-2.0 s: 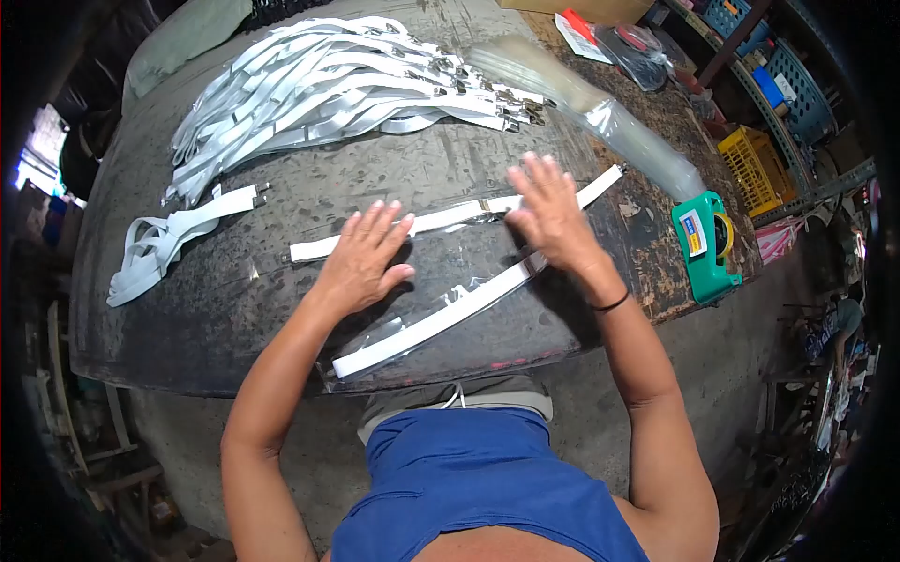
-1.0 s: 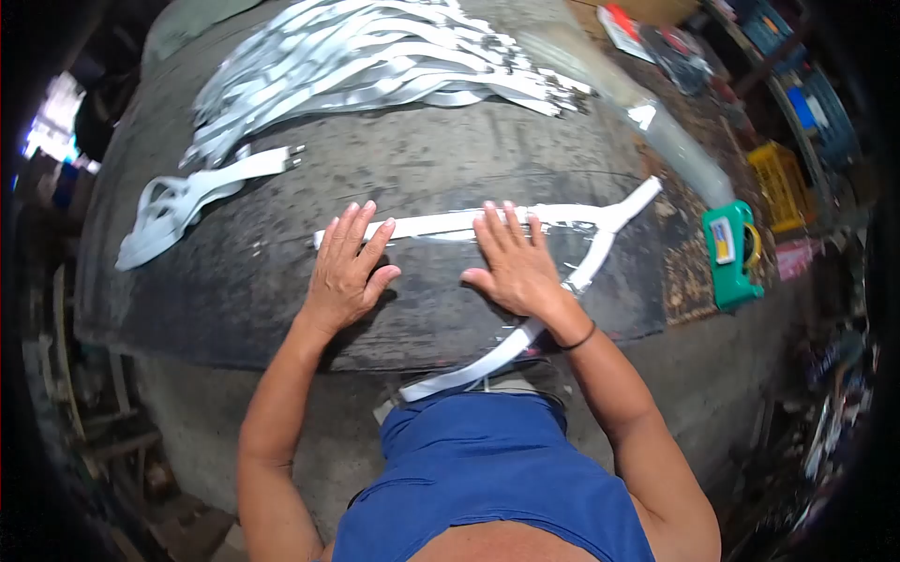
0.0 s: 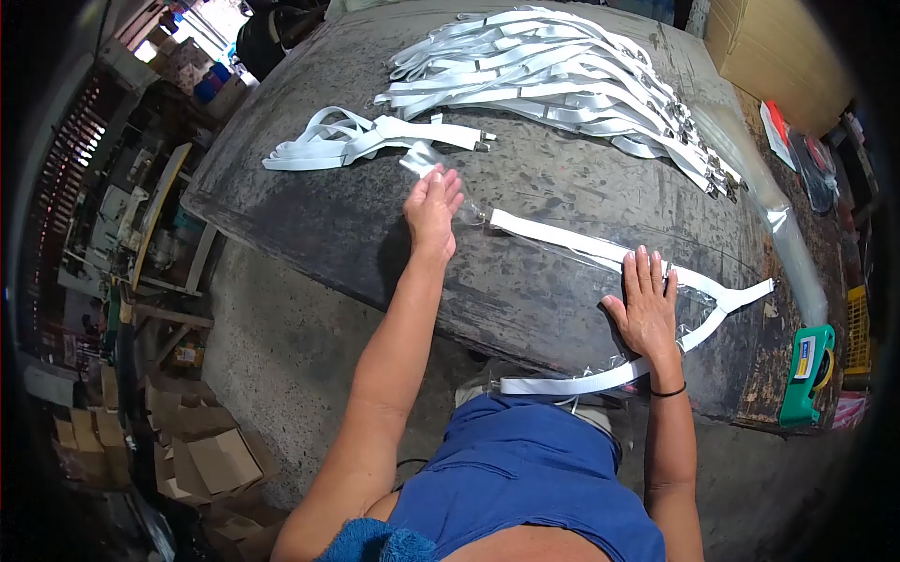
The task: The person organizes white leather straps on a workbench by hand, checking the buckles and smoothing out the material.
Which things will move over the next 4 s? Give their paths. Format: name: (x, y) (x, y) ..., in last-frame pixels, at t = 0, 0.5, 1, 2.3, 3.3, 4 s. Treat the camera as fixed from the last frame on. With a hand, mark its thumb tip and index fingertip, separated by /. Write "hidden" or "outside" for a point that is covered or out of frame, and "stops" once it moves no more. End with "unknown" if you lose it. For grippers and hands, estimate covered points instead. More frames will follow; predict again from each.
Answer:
left hand: (438, 173)/(435, 167) (522, 257)/(512, 208) (433, 221)/(420, 193) (528, 230)/(531, 209) unknown

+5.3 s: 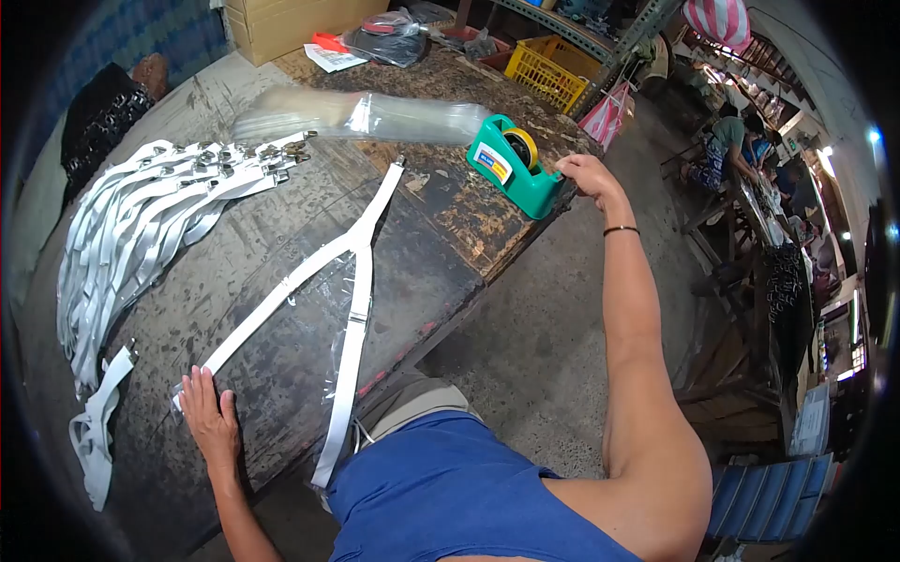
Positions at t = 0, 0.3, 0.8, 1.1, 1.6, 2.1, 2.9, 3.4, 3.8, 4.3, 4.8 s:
right hand: (560, 164)/(559, 169) (549, 160)/(549, 164) (563, 176)/(567, 167) (568, 180)/(570, 166) (446, 383)/(440, 373) (431, 396)/(439, 385) (407, 364)/(414, 363) (210, 350)/(219, 342) (210, 359)/(213, 355) (210, 367)/(215, 356) (214, 366)/(216, 350)

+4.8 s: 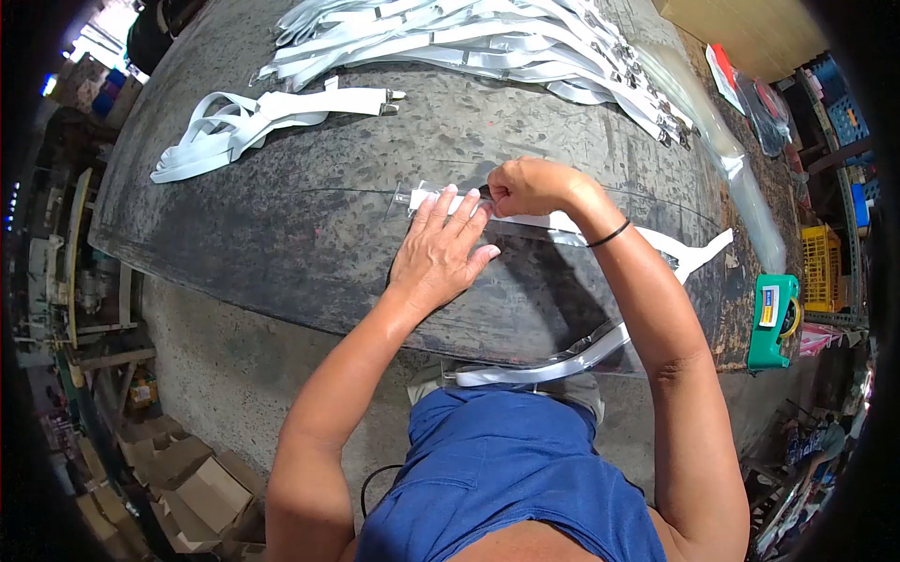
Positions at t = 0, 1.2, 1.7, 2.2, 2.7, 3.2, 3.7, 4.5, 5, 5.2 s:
white suspenders in clear plastic sleeves: (565, 222) (565, 222) (597, 209) (733, 190) hidden outside outside hidden hidden hidden
left hand: (493, 251)/(484, 209) (476, 242)/(484, 206) (477, 243)/(486, 202) (469, 242)/(465, 194) (443, 238)/(426, 184) (336, 208)/(315, 180) (336, 205)/(315, 177) (337, 206)/(316, 180) (333, 94)/(340, 108) (309, 87)/(312, 97)
right hand: (496, 212)/(510, 201) (600, 246)/(603, 198) (699, 272)/(705, 256) unknown

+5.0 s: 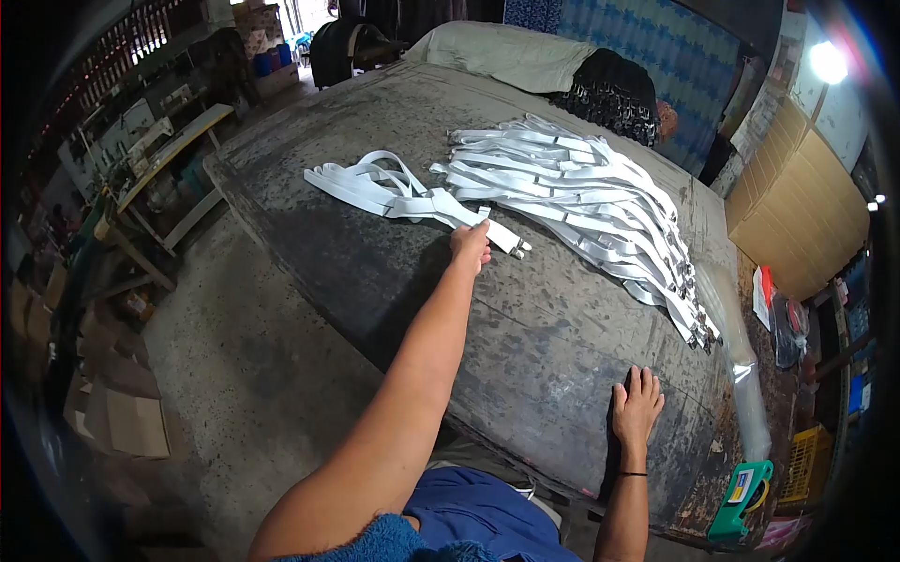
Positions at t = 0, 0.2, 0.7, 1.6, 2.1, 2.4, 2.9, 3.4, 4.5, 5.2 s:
white Y-shaped suspenders: (429, 205) (432, 204) (526, 316) (603, 414) (597, 408) stops
blue cloth: (387, 542) (387, 542) (387, 542) hidden hidden (568, 538) (648, 490) (650, 491) (647, 483) (649, 480)
left hand: (487, 221)/(485, 232) (479, 207)/(476, 214) (583, 408)/(585, 411) (604, 456)/(618, 431) (596, 453)/(609, 437) stops
right hand: (619, 388)/(637, 369) (618, 387)/(637, 368) (599, 398)/(594, 391) (657, 460)/(660, 453) outside (618, 530)/(615, 498) (641, 453)/(645, 444) (624, 459)/(623, 451) (628, 463)/(626, 458) (617, 455)/(614, 449)

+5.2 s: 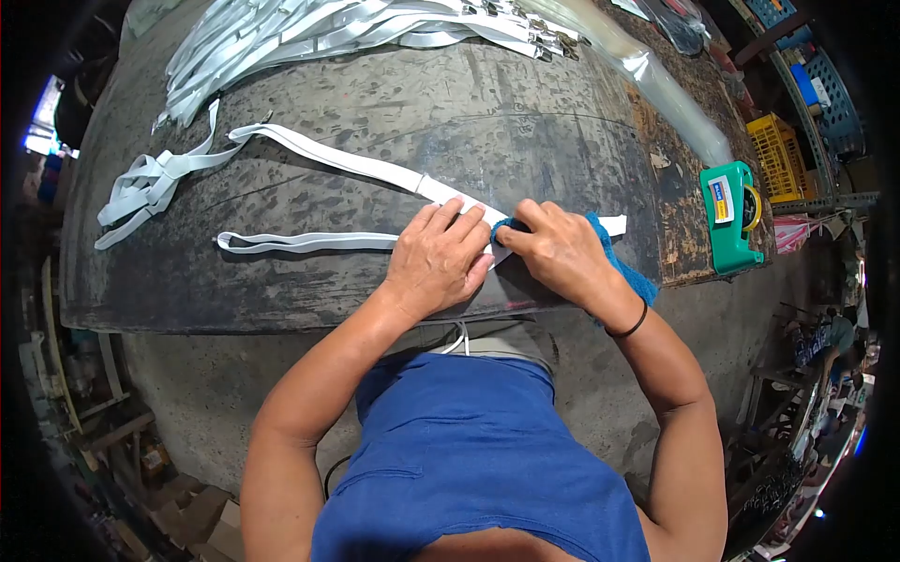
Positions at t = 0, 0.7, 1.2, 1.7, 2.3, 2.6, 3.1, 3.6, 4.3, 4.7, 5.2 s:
white Y-shaped suspenders: (444, 197) (445, 194) (446, 195) (444, 196) (445, 195) (445, 195) (444, 197) (459, 177) (478, 206) (474, 204) (479, 155)
blue cloth: (595, 246) (572, 254) (591, 263) (592, 258) (607, 285) (598, 200) (472, 451) outside stops
left hand: (486, 257)/(485, 226) (487, 259)/(494, 226) (488, 258)/(497, 227) (487, 257)/(495, 226) (487, 257)/(495, 226) (491, 259)/(501, 230) (489, 259)/(500, 229) (430, 255)/(418, 235) (290, 237)/(270, 248) (286, 225)/(268, 228) (273, 161)/(280, 145)
right hand: (521, 244)/(510, 238) (558, 242)/(545, 231) (556, 235)/(542, 223) (546, 257)/(525, 244) (598, 236)/(584, 225) (606, 33)/(592, 6) outside (593, 208)/(606, 195) (624, 194)/(637, 164) (519, 160)/(536, 113) (507, 147)/(526, 109)

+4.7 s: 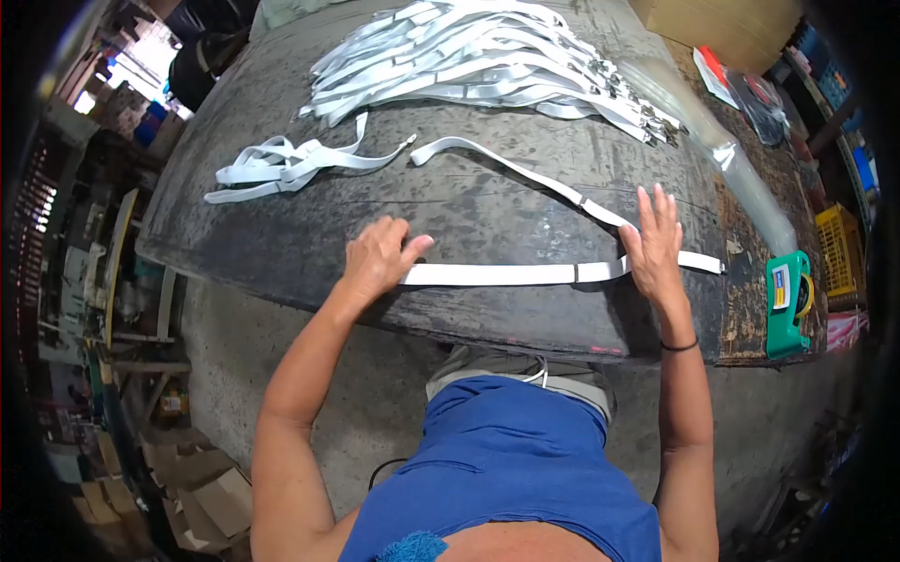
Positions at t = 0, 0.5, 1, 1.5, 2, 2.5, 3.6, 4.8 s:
white Y-shaped suspenders: (579, 260) (588, 220) stops
clear plastic sleeve: hidden hidden hidden hidden (741, 167) (739, 174) (401, 409) (467, 381)
left hand: (426, 236)/(405, 235) (418, 182)/(428, 170) (379, 217)/(389, 191) (399, 270)/(402, 258) (381, 260)/(372, 239) (381, 260)/(374, 245) (359, 427)/(334, 387) (478, 384)/(475, 371)
right hand: (623, 228)/(641, 191) (614, 217)/(632, 187) (617, 217)/(632, 187) (613, 219)/(632, 191) (731, 188)/(737, 182) (740, 192)/(743, 196) (480, 437)/(506, 380) (491, 382)/(490, 376)

